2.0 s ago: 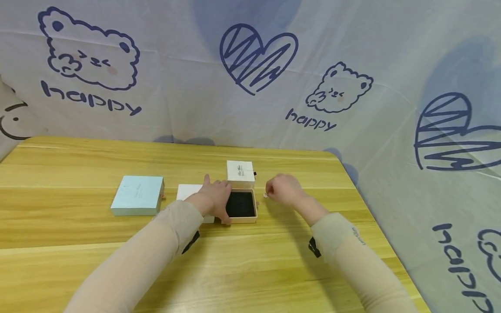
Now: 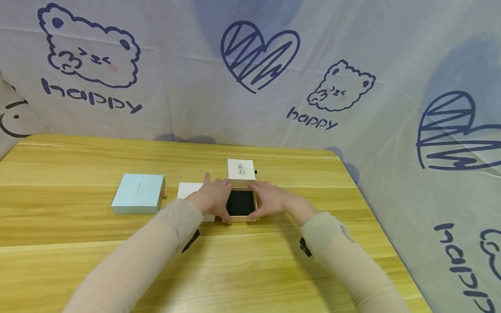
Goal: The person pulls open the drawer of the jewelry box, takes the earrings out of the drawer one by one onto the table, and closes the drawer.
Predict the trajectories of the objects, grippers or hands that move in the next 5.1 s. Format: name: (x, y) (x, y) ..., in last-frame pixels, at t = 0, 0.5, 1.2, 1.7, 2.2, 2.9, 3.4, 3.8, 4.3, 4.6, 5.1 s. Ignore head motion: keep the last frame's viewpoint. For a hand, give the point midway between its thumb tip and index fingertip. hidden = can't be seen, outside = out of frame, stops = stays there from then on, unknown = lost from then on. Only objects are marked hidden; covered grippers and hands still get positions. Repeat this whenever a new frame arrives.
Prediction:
white jewelry box sleeve: (193, 197) (193, 197) (196, 202) (202, 204) (202, 204) (203, 204) (203, 204) (203, 204) (203, 203) (203, 203) (204, 190)
black-lined drawer of white box: (241, 204) (239, 204) (239, 204) (237, 203) (234, 205) (226, 204) (227, 204) (224, 204) (221, 205) hidden hidden
left hand: (231, 202) (227, 196) (203, 199) (208, 202) stops
right hand: (245, 197) (245, 198) (246, 199) (243, 198) (240, 199) (224, 199) (228, 198) (225, 202) (217, 198) (217, 201) (225, 200)

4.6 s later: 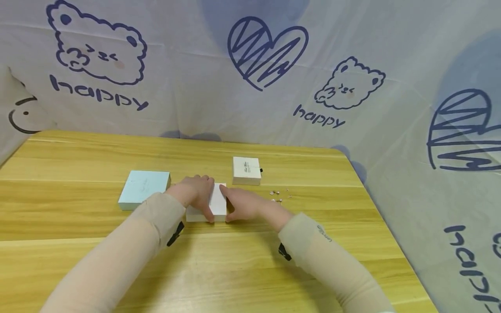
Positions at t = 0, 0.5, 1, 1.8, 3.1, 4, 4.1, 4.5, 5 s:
white jewelry box sleeve: (208, 201) (210, 188) (211, 174) (209, 168) stops
light blue jewelry box sleeve: (145, 189) (145, 189) (145, 189) (145, 189) (155, 200) (202, 205) (207, 205) (217, 205) (219, 205)
left hand: (213, 200) (215, 190) (213, 179) (214, 172) (164, 197) (208, 203) (213, 203) (222, 200) (224, 202)
right hand: (222, 199) (231, 198) (243, 197) (244, 199) (245, 201) (243, 201) (243, 200) (241, 200) (238, 201)

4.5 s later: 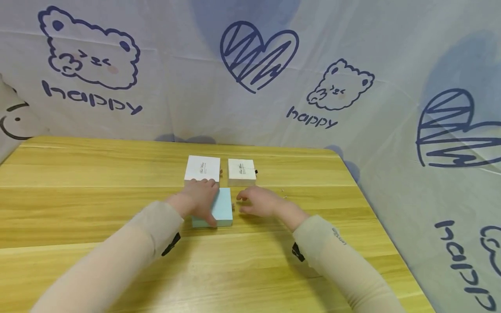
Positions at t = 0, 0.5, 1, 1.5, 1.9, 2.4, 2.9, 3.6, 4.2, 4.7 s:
light blue jewelry box sleeve: (213, 207) (215, 207) (215, 207) (215, 207) (215, 207) (213, 208) (195, 208) stops
left hand: (218, 202) (220, 204) (219, 205) (219, 205) (219, 205) (218, 204) (204, 204) (231, 205) stops
right hand: (237, 201) (234, 202) (234, 203) (238, 201) (246, 201) (262, 201) (261, 202) (260, 203) (245, 202) (243, 199)

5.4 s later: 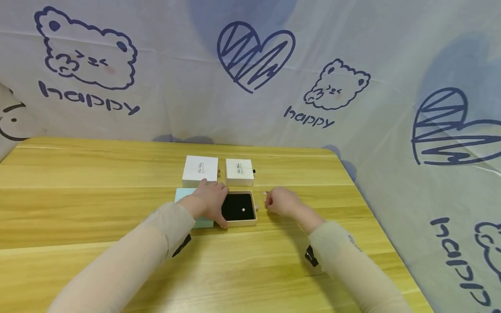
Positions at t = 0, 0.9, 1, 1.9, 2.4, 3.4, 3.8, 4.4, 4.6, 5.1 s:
pearl stud earring: (243, 210) (243, 209) (243, 209) (243, 208) (249, 204) (268, 208) (267, 207) hidden hidden hidden
right hand: (269, 206) (241, 208) (241, 207) (242, 207) (247, 202) (267, 206) (258, 194) (241, 203) stops

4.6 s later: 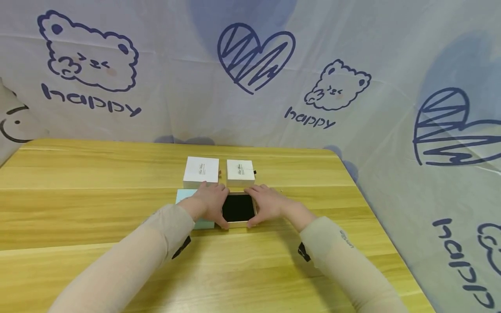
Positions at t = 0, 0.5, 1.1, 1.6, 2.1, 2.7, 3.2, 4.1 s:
black-lined drawer of blue box: (239, 210) (238, 209) (238, 209) (236, 209) (234, 209) (229, 210) (227, 209) (222, 209)
left hand: (229, 206) (213, 203) (198, 204) (201, 205) stops
right hand: (243, 204) (243, 203) (246, 204) (243, 203) (240, 204) (230, 204) (233, 201) (224, 203)

